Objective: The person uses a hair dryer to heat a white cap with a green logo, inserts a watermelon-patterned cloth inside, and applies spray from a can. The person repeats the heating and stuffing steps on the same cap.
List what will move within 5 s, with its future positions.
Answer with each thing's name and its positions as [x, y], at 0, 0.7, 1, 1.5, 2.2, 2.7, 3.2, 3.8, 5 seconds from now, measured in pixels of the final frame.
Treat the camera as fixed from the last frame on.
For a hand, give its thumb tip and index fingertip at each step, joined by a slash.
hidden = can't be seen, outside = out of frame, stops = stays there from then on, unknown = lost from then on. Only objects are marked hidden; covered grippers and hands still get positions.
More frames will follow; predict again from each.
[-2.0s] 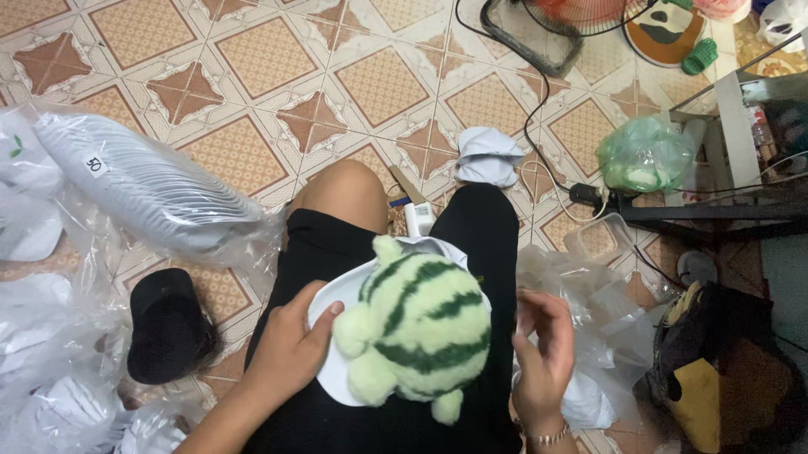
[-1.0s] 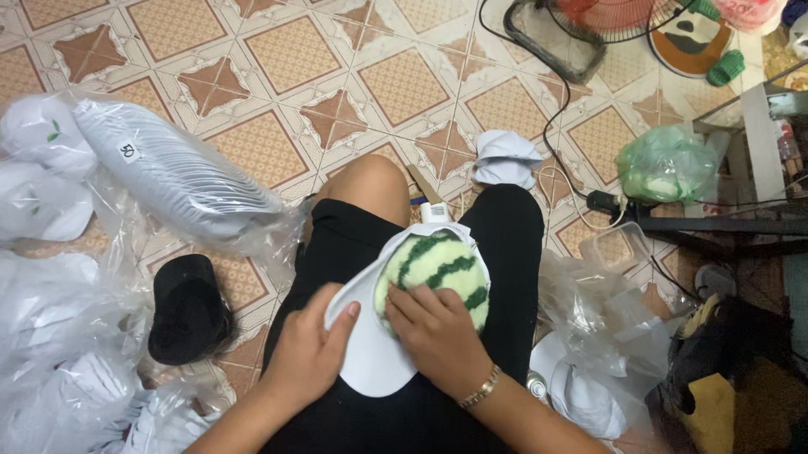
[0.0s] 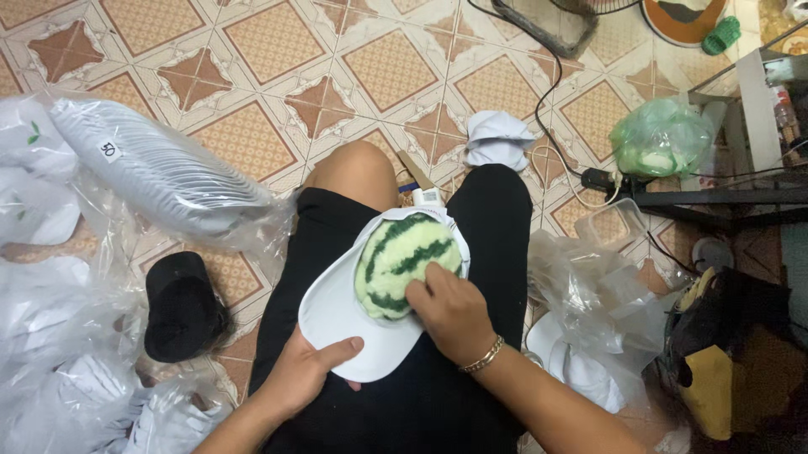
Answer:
white cap with green sprout logo: [376, 300] [294, 72] [299, 101] [305, 91] [351, 322] [359, 330] [366, 326] [373, 343] [369, 343]
watermelon-striped plush toy: [407, 265] [319, 49] [323, 81] [329, 74] hidden hidden hidden hidden hidden
brown patterned and green cloth bundle: hidden [385, 213] [391, 220] [403, 209] [405, 274] [411, 292] [430, 271] [414, 317] [408, 317]
left hand: [361, 338]/[361, 307] [293, 91]/[267, 67] [300, 113]/[280, 96] [299, 99]/[284, 83] [345, 325]/[347, 278] [338, 300]/[350, 271] [344, 326]/[356, 275] [359, 271]/[350, 286] [354, 280]/[347, 292]
right hand: [413, 294]/[420, 290] [393, 202]/[393, 218] [396, 211]/[390, 222] [431, 198]/[414, 202] [367, 349]/[410, 310] [401, 366]/[380, 320] [374, 326]/[371, 313] [388, 318]/[389, 293] [399, 288]/[398, 269]

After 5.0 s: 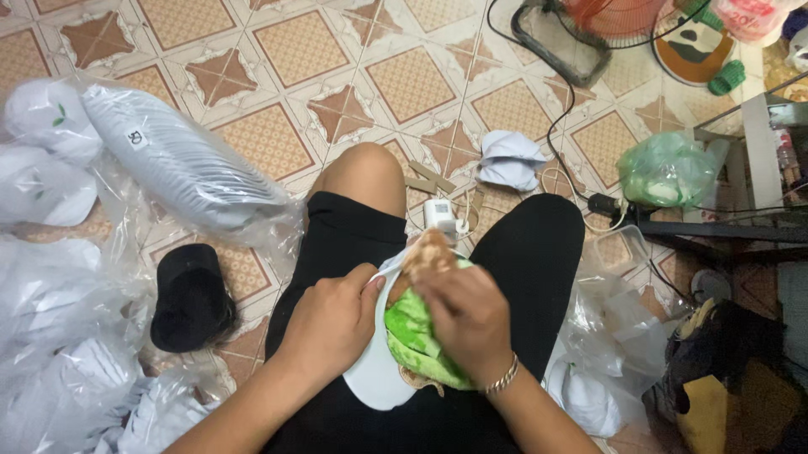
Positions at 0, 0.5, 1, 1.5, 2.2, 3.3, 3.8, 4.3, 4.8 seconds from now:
white cap with green sprout logo: [389, 338] [390, 341] [389, 313] [386, 309] [387, 308] [447, 319] [431, 306] [403, 281] [399, 287]
watermelon-striped plush toy: hidden [455, 271] [460, 270] [454, 285] [456, 283] hidden [481, 330] [456, 309] [434, 333]
brown patterned and green cloth bundle: [424, 318] [430, 347] [426, 303] [411, 287] [421, 304] hidden [454, 336] [431, 285] [415, 295]
left hand: [380, 280]/[371, 291] [383, 293]/[374, 303] [393, 357]/[398, 358] [375, 364]/[377, 366] [400, 369]/[401, 361] [441, 407]/[450, 388] [399, 370]/[403, 352] [368, 345]/[376, 327] [383, 306]/[369, 271]
right hand: [417, 291]/[417, 274] [394, 315]/[397, 302] [429, 355]/[435, 317] [387, 328]/[390, 331] [438, 377]/[440, 344] [407, 384]/[404, 379] [402, 359]/[403, 352] [369, 318]/[374, 321] [421, 318]/[419, 288]

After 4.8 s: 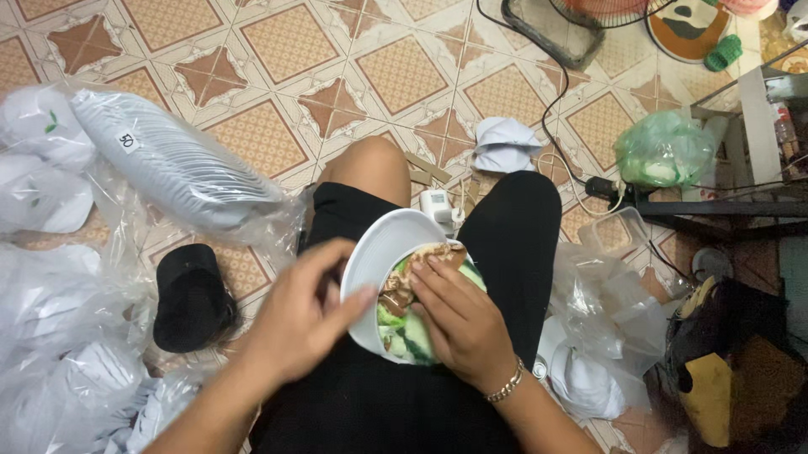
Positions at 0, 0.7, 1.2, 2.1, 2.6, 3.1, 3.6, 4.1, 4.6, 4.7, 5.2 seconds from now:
white cap with green sprout logo: [394, 277] [405, 261] [424, 325] [426, 333] [438, 323] [430, 252] [431, 239] [433, 239] [429, 239] [432, 243] [439, 267]
watermelon-striped plush toy: [429, 322] [459, 279] hidden hidden hidden [410, 314] [399, 312] [409, 309] [407, 303] [412, 310] [414, 323]
brown patterned and green cloth bundle: [410, 285] [447, 252] hidden hidden hidden [428, 262] [431, 245] [431, 246] [429, 241] [432, 255] [434, 277]
left hand: [377, 296]/[364, 264] [415, 301]/[413, 291] [453, 416]/[452, 382] [384, 260]/[420, 251] [382, 261]/[417, 245] [385, 261]/[387, 227] [380, 252]/[385, 227] [400, 249]/[381, 229] [397, 236]/[404, 237] [396, 246]/[404, 243] [408, 278]/[423, 263]
right hand: [417, 308]/[413, 277] [391, 314]/[394, 296] [443, 334]/[464, 256] [453, 319]/[482, 274] [457, 312]/[474, 267] [447, 274]/[494, 246] [392, 286]/[381, 257] [417, 290]/[416, 256] [416, 284]/[431, 237] [447, 267]/[477, 233] [462, 278]/[457, 276]

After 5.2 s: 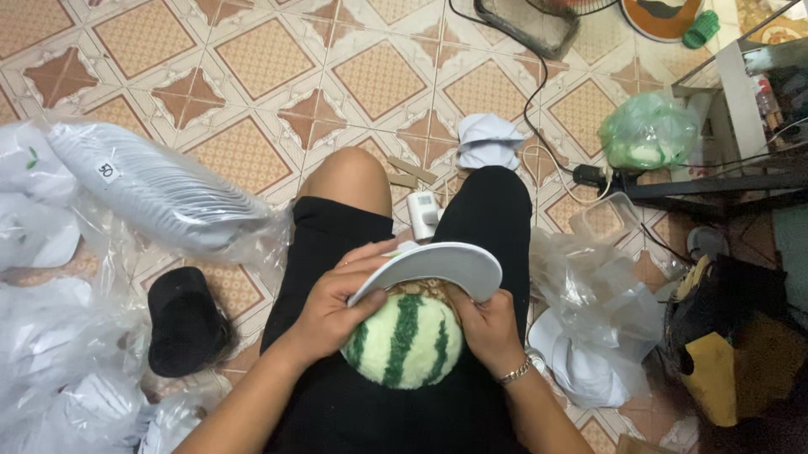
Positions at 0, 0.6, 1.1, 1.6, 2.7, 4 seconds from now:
white cap with green sprout logo: [423, 277] [432, 273] [426, 192] [362, 49] [336, 22] [395, 82]
white handheld steamer (dryer): [423, 214] [423, 214] [421, 210] [420, 207] [477, 134] [506, 85]
left hand: [389, 294]/[405, 277] [387, 288]/[396, 265] [325, 242]/[400, 197] [340, 107]/[362, 71] [248, 44]/[313, 11] [382, 137]/[387, 133]
right hand: [449, 286]/[444, 284] [454, 294]/[469, 248] [468, 191]/[503, 148] [412, 243]/[418, 229] [483, 153]/[479, 158] [478, 126]/[483, 115]

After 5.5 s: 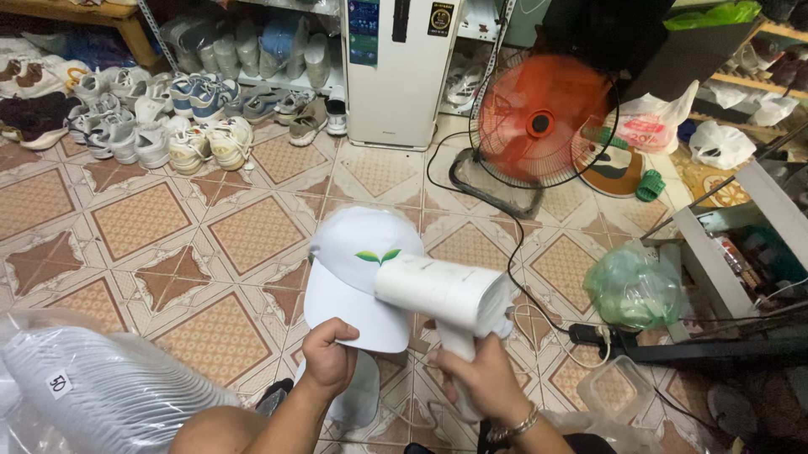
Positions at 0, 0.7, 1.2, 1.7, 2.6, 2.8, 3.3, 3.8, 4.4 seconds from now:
white cap with green sprout logo: [361, 275] [362, 276] [357, 273] [355, 275] [361, 281] [363, 285] [370, 294] [371, 289] [370, 311]
watermelon-striped plush toy: hidden hidden hidden hidden hidden hidden hidden [336, 261] [342, 285]
white handheld steamer (dryer): [447, 300] [462, 291] [442, 305] [443, 305] [466, 293] [468, 295] [470, 285] [462, 292] [442, 310]
left hand: [350, 330]/[356, 320] [347, 329]/[357, 314] [331, 326]/[346, 284] [327, 328]/[343, 284] [336, 330]/[349, 306] [334, 334]/[347, 317] [355, 337]/[360, 339] [370, 336]/[377, 334] [355, 336]/[365, 318]
right hand: [435, 353]/[443, 326] [437, 342]/[440, 323] [432, 355]/[440, 323] [430, 355]/[433, 327] [451, 340]/[463, 315] [458, 343]/[464, 314] [456, 335]/[460, 313] [452, 349]/[455, 324] [457, 360]/[454, 336]

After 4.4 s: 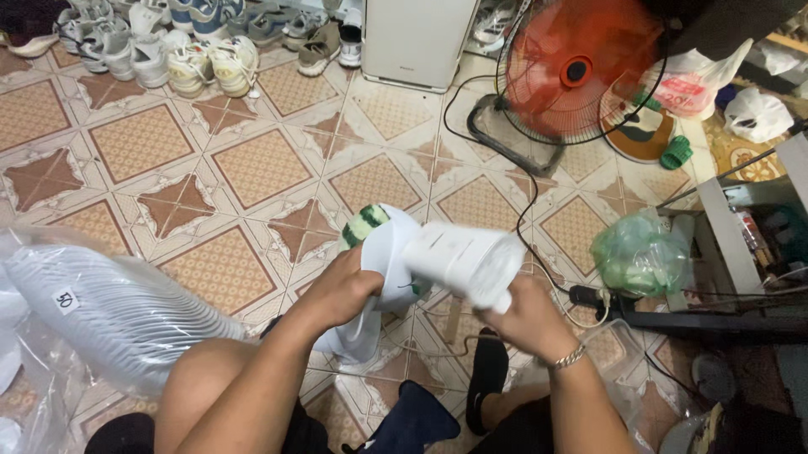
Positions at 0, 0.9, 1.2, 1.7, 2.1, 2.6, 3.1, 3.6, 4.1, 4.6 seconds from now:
white cap with green sprout logo: [391, 257] [394, 257] [399, 252] [400, 246] [396, 242] [391, 236] [387, 233] [383, 233] [399, 236] [389, 239]
watermelon-striped plush toy: [364, 227] [364, 225] [363, 229] [366, 219] [364, 213] [360, 209] [355, 202] [349, 206] [365, 207] [360, 207]
white handheld steamer (dryer): [465, 262] [487, 239] [487, 239] [491, 240] [490, 241] [484, 244] [494, 239] [479, 252] [500, 230] [489, 244]
left hand: [375, 281]/[384, 264] [380, 283]/[384, 266] [386, 290]/[392, 255] [385, 287]/[390, 266] [381, 289]/[382, 274] [378, 291]/[376, 281] [374, 293]/[369, 286] [374, 289]/[375, 281] [383, 294]/[382, 284] [379, 302]/[373, 295]
right hand: [476, 313]/[473, 290] [479, 295]/[476, 275] [477, 293]/[469, 276] [482, 293]/[470, 278] [484, 293]/[472, 279] [489, 297]/[476, 275] [488, 296]/[481, 277] [489, 305]/[481, 275] [486, 287]/[480, 278] [485, 293]/[477, 273]

